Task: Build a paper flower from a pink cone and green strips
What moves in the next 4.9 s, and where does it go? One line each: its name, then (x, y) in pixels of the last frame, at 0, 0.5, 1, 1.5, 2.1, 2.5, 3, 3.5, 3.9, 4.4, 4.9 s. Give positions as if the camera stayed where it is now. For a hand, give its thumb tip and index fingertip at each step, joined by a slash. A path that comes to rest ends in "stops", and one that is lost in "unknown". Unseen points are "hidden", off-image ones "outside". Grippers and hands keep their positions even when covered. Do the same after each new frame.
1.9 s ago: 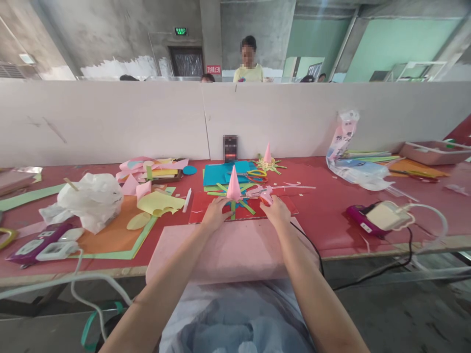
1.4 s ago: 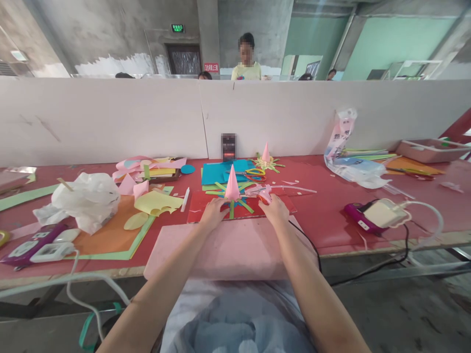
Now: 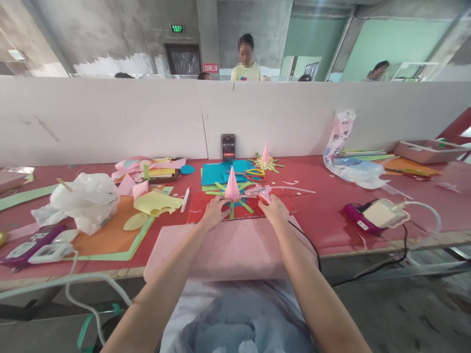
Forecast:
pink hot glue gun: (263, 192) (263, 192) (270, 189) (271, 187) (269, 188) (266, 188) (265, 189) (255, 193) (253, 194) stops
left hand: (230, 210)/(232, 202) (229, 210)/(232, 203) (226, 191)/(227, 187) (230, 170)/(229, 169) (225, 181)/(226, 175) (222, 209)/(227, 204) (230, 209)/(230, 203) (230, 209)/(229, 205) (228, 208)/(228, 201) stops
right hand: (261, 202)/(268, 196) (261, 201)/(268, 196) (265, 197)/(273, 194) (266, 195)/(275, 191) (264, 196)/(271, 193) (262, 197)/(267, 197) (261, 197)/(265, 199) (252, 201)/(257, 198) stops

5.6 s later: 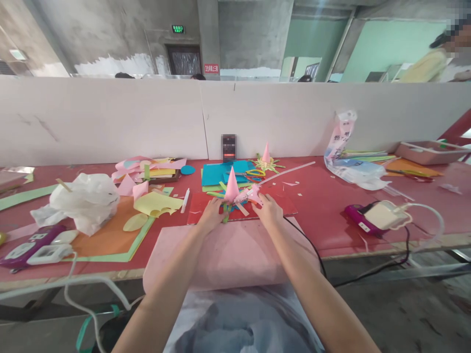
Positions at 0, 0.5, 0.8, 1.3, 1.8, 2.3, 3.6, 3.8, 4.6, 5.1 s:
pink hot glue gun: (252, 193) (257, 194) (258, 191) (259, 192) (259, 191) (259, 192) (260, 192) (259, 193) (277, 185) (275, 184)
left hand: (227, 212)/(228, 201) (227, 212)/(230, 200) (226, 211)/(231, 200) (225, 210)/(227, 204) (224, 207)/(227, 204) (225, 208)/(228, 204) (226, 211)/(228, 206) (226, 211)/(230, 205) (237, 175)/(234, 174) (235, 177)/(234, 171)
right hand: (255, 203)/(258, 194) (256, 204)/(260, 195) (256, 202)/(261, 194) (256, 201)/(261, 194) (256, 201)/(261, 195) (256, 202)/(261, 195) (256, 201)/(262, 195) (256, 201)/(261, 195) (269, 192)/(278, 189) (268, 192)/(276, 190)

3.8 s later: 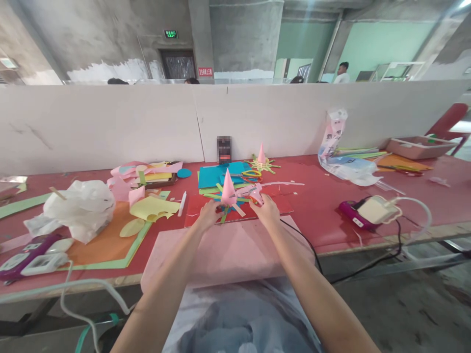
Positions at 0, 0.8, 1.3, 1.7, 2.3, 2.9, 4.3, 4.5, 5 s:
pink hot glue gun: (255, 193) (272, 184) (270, 184) (263, 188) (254, 196) stops
left hand: (223, 213)/(226, 206) (232, 176)/(229, 175) (231, 178)/(229, 172) (211, 194)/(211, 193) (228, 213)/(227, 206) (226, 212)/(224, 207) (227, 213)/(227, 213) stops
right hand: (252, 201)/(258, 195) (264, 191)/(273, 188) (263, 191)/(271, 190) (258, 195)/(263, 197) (251, 204)/(257, 200) (251, 205)/(256, 201) (252, 205)/(255, 197) stops

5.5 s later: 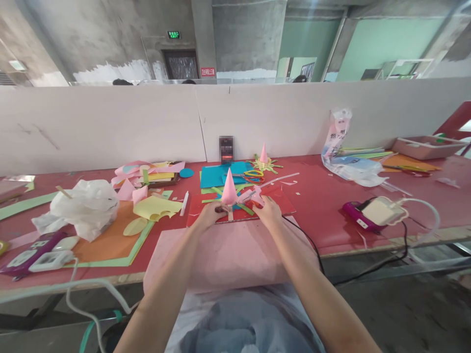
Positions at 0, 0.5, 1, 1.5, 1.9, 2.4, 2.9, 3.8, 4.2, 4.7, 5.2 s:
left hand: (228, 213)/(228, 211) (230, 210)/(227, 208) (231, 213)/(231, 211) (231, 214)/(231, 212) (230, 214)/(231, 206) (231, 214)/(229, 207) (230, 214)/(229, 208) (231, 214)/(230, 212) (230, 214)/(231, 208) (226, 203)/(226, 202) (229, 217)/(234, 210)

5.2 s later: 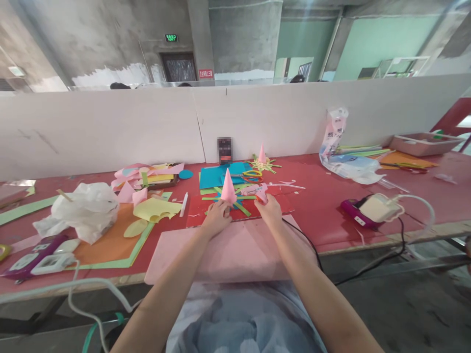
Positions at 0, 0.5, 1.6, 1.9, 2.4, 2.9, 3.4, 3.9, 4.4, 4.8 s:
left hand: (228, 217)/(233, 210) (214, 210)/(222, 206) (223, 207)/(221, 198) (223, 208)/(223, 197) (228, 208)/(232, 201) (236, 217)/(238, 207) (237, 214)/(237, 209) (234, 211)/(237, 212) stops

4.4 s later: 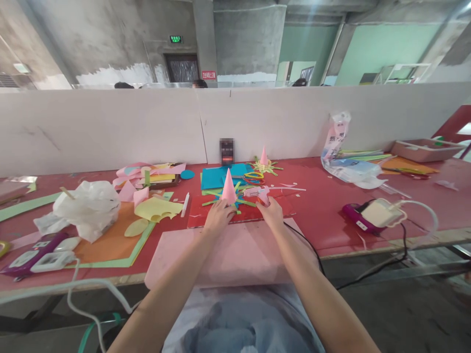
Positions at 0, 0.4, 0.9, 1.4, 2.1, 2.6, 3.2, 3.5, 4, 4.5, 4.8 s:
left hand: (234, 212)/(236, 212) (233, 213)/(236, 213) (237, 214)/(234, 215) (233, 215)/(234, 197) (231, 215)/(233, 214) (231, 215)/(233, 214) (232, 215)/(234, 214) (232, 215)/(234, 214) (232, 215)/(233, 214) (233, 214)/(233, 209) (232, 209)/(228, 195)

